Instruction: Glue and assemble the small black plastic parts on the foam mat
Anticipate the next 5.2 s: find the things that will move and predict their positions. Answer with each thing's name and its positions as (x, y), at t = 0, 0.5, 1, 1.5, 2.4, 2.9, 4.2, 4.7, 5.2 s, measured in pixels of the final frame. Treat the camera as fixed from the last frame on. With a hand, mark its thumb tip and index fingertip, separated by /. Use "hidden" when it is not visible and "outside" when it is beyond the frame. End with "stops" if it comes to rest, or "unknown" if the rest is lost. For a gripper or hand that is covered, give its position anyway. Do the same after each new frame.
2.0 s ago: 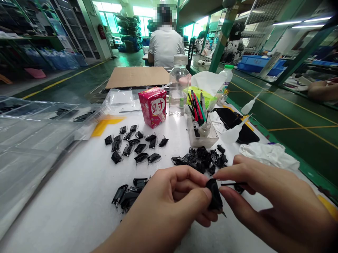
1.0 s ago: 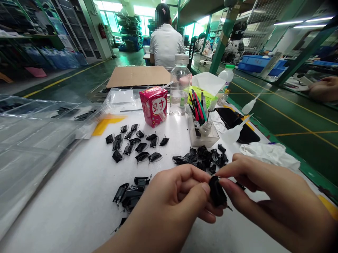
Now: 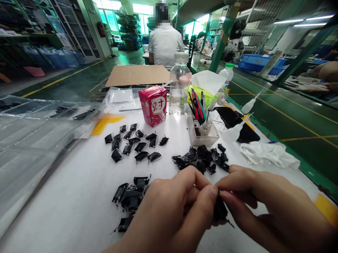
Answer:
black plastic part: (220, 207) (216, 199) (218, 197) (226, 201) (227, 204) (228, 207) (225, 199) (207, 179) (149, 132)
left hand: (217, 186)/(218, 212) (213, 190)/(219, 202) (217, 195)/(220, 193) (234, 213)/(228, 192) (229, 202)/(227, 199) (234, 200)/(228, 202) (231, 211)/(229, 192) (205, 171)/(206, 170) (150, 128)/(148, 129)
right hand: (226, 192)/(223, 210) (215, 184)/(212, 193) (216, 186)/(218, 194) (219, 180)/(227, 196) (221, 192)/(236, 217) (224, 195)/(238, 218) (220, 182)/(235, 203) (224, 182)/(224, 188) (216, 181)/(213, 186)

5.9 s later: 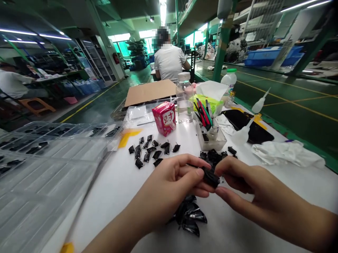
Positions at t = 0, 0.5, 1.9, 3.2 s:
black plastic part: (210, 177) (215, 176) (216, 173) (162, 151)
left hand: (210, 168)/(212, 170) (212, 167)/(220, 171) (212, 165)/(218, 173) (161, 150)/(164, 153)
right hand: (217, 186)/(217, 185) (222, 186)/(222, 188) (225, 178)/(215, 168) (223, 186)/(213, 178)

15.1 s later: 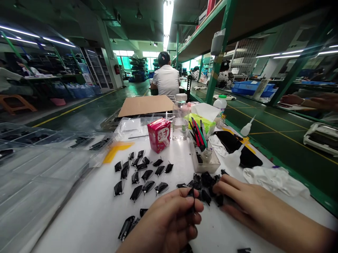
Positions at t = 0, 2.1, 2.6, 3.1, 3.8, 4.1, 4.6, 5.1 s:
black plastic part: (192, 199) (221, 219) (224, 229) (226, 234) (227, 234) stops
white glue squeeze bottle: (233, 160) (259, 162) (299, 221) (292, 218) (289, 219) (290, 219) (288, 219) (286, 220)
left hand: (196, 200)/(196, 196) (228, 225)/(219, 211) (235, 242)/(226, 227) (238, 249)/(228, 232) (236, 251)/(227, 235) (236, 249)/(229, 231) (238, 252)/(228, 233) (234, 248)/(225, 229)
right hand: (225, 206)/(216, 202) (252, 156)/(254, 147) (291, 209)/(266, 220) (272, 199)/(256, 219) (278, 206)/(257, 222) (275, 203)/(258, 214) (276, 203)/(258, 218) (279, 205)/(262, 225)

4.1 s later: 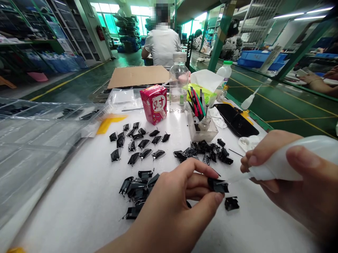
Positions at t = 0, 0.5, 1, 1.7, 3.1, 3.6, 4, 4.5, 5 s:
black plastic part: (218, 186) (218, 186) (219, 186) (220, 188) (219, 185) (218, 184) (217, 184) (196, 159) (184, 149)
white glue squeeze bottle: (296, 160) (292, 162) (290, 162) (291, 160) (294, 158) (293, 158) (248, 133) (232, 124) (245, 107)
left hand: (225, 195)/(220, 183) (226, 197)/(218, 184) (223, 195)/(216, 182) (224, 198)/(218, 185) (226, 195)/(217, 184) (225, 195)/(216, 183) (224, 193)/(216, 183) (205, 158)/(193, 155) (192, 149)/(182, 146)
right hand: (276, 151)/(252, 166) (275, 153)/(250, 169) (280, 153)/(254, 174) (282, 152)/(255, 167) (286, 147)/(263, 171) (282, 145)/(262, 169) unknown

